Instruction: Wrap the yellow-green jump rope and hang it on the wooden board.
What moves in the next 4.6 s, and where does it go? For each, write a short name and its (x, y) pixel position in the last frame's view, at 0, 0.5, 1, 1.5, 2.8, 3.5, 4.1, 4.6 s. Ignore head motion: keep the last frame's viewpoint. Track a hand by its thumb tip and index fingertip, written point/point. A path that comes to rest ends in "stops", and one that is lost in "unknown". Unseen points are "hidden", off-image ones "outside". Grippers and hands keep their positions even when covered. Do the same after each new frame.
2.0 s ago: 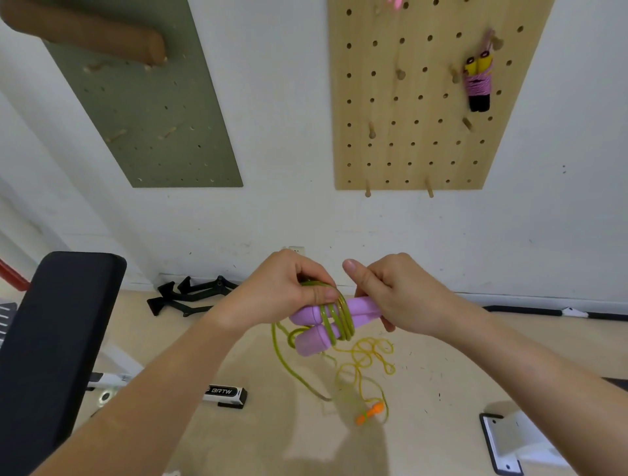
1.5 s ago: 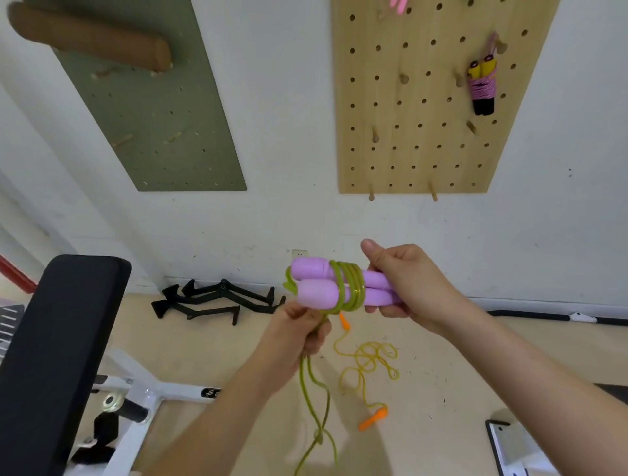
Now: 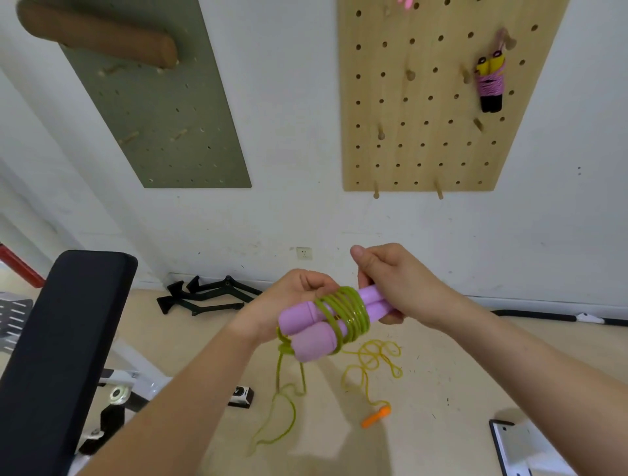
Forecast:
yellow-green jump rope with purple handles: (339, 318) (355, 260) (346, 280) (362, 345) (348, 300) (360, 349) (377, 290) (379, 339)
left hand: (340, 294)/(342, 310) (353, 320)/(363, 335) (353, 324)/(342, 311) (323, 350)/(344, 351) (359, 350)/(352, 318) (344, 300)/(343, 314) (378, 348)/(381, 329) (362, 332)/(359, 332)
right hand: (352, 244)/(366, 286) (408, 234)/(395, 261) (378, 237)/(381, 260) (357, 295)/(369, 308) (378, 244)/(381, 273) (360, 262)/(383, 296) (418, 234)/(417, 271) (377, 265)/(401, 291)

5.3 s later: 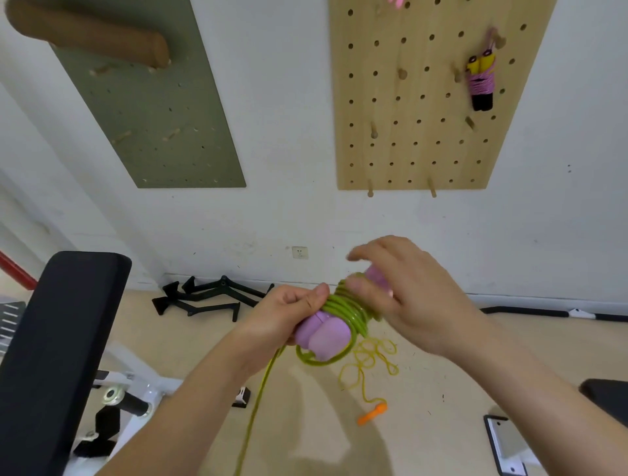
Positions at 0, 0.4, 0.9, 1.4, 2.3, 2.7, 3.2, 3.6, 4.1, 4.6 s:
yellow-green jump rope with purple handles: (343, 314) (336, 265) (340, 307) (329, 301) (339, 283) (346, 286) (350, 298) (348, 300) (345, 303) (339, 307)
left hand: (338, 288)/(333, 326) (316, 282)/(332, 301) (302, 318)/(302, 307) (329, 272)/(331, 274) (335, 296)/(322, 309) (344, 299)/(348, 295) (362, 316)/(367, 255) unknown
right hand: (344, 287)/(349, 267) (330, 285)/(338, 257) (340, 322)/(342, 299) (320, 289)/(341, 296) (342, 261)/(337, 269) (326, 313)/(339, 270) (333, 312)/(341, 293) unknown

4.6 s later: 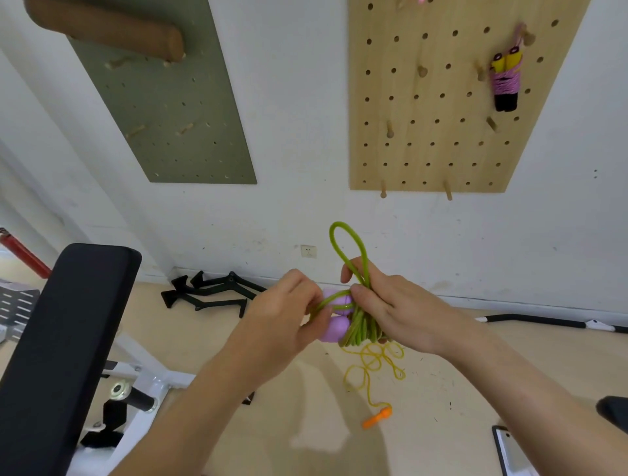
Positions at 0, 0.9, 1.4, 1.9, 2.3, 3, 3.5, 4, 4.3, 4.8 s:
yellow-green jump rope with purple handles: (353, 319) (354, 315) (359, 312) (362, 315) (374, 316) (370, 321) (363, 331) (341, 336) (332, 336) (332, 350)
left hand: (333, 304)/(314, 309) (328, 306)/(332, 314) (352, 326)/(354, 316) (356, 315)/(360, 310) (356, 304)/(348, 309) (344, 312)/(347, 312) (333, 309)/(330, 313) (315, 329)/(327, 325) (316, 322)/(316, 308) (318, 342)/(308, 338)
right hand: (349, 283)/(344, 285) (348, 298)/(354, 294) (349, 291)/(349, 295) (350, 292)/(352, 302) (357, 289)/(367, 302) (354, 301)/(354, 300) (351, 304)/(334, 300) (340, 318)/(323, 319) (342, 357)/(315, 329) (336, 358)/(314, 338)

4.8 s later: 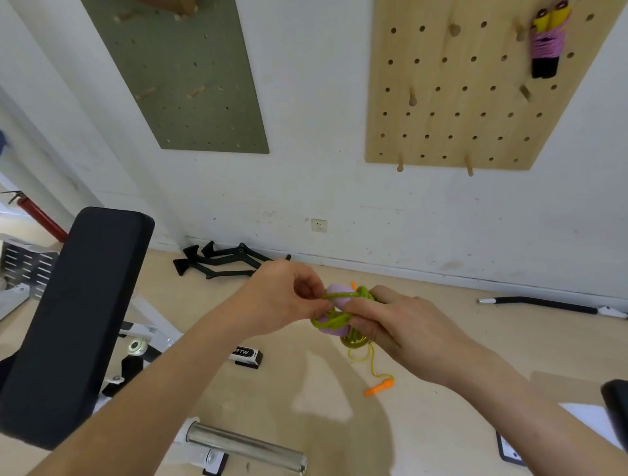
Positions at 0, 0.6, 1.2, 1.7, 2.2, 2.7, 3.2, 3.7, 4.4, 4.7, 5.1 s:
yellow-green jump rope with purple handles: (347, 314) (341, 307) (344, 314) (361, 301) (366, 306) (449, 289) (465, 154) (444, 94) (448, 83) (449, 80) (442, 84)
left hand: (333, 306)/(323, 302) (316, 288)/(320, 299) (293, 268)/(298, 271) (309, 275)/(319, 281) (378, 230)/(386, 246) (456, 149)/(455, 162) (460, 64)/(464, 70) (435, 12)/(445, 18) (442, 35)/(455, 22) (441, 40)/(456, 19) (418, 79)/(431, 74)
right hand: (353, 320)/(329, 302) (347, 308)/(327, 300) (336, 329)/(335, 295) (351, 310)/(362, 261) (352, 301)/(385, 259) (438, 199)/(407, 216) (481, 81)/(473, 95) (463, 27)/(456, 37) (453, 61)/(456, 50) (465, 61)/(471, 37) (468, 92)/(459, 92)

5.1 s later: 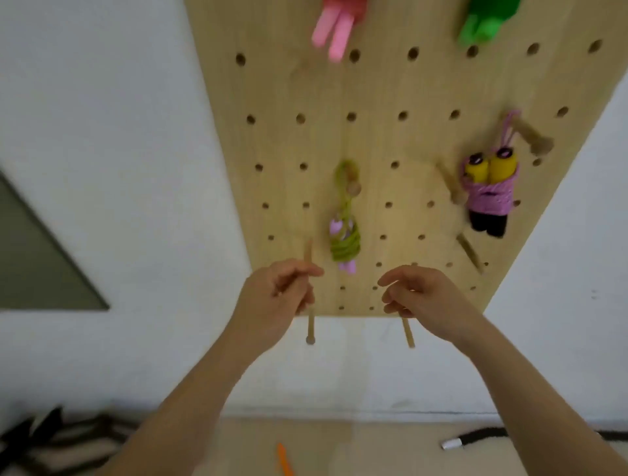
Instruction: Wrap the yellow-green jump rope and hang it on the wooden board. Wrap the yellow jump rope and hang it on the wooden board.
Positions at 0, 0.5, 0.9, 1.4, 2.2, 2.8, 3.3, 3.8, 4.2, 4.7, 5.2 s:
yellow jump rope with orange handles: (285, 459) (285, 459) (285, 459) outside outside hidden hidden hidden hidden hidden hidden
left hand: (297, 277)/(320, 274) outside outside outside outside unknown
right hand: (394, 291)/(378, 290) outside outside outside outside outside unknown

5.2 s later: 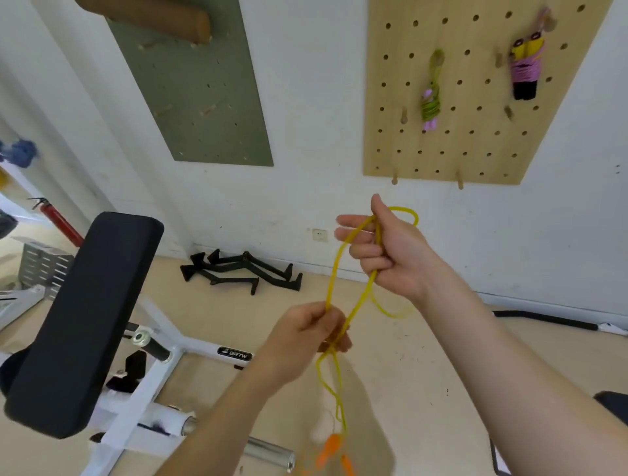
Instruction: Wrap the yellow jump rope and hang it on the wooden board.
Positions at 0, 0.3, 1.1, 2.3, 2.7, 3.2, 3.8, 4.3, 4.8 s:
yellow jump rope with orange handles: (353, 304) (371, 292) (382, 266) (364, 331) (379, 316) (353, 367) (380, 355) (389, 365) (369, 360)
left hand: (337, 314)/(348, 334) (347, 236)/(358, 255) (388, 177)/(401, 170) (344, 228)/(357, 247) (344, 252)/(361, 276) (358, 265)/(364, 281) (336, 237)/(357, 246) (364, 276)/(387, 317) (370, 276)/(335, 302)
right hand: (371, 196)/(343, 223) (356, 226)/(339, 252) (350, 301)/(334, 309) (363, 359)/(356, 378) (409, 264)/(418, 295) (395, 288)/(379, 302) (362, 361)/(359, 348) (380, 360)/(359, 364) (374, 388)/(336, 372)

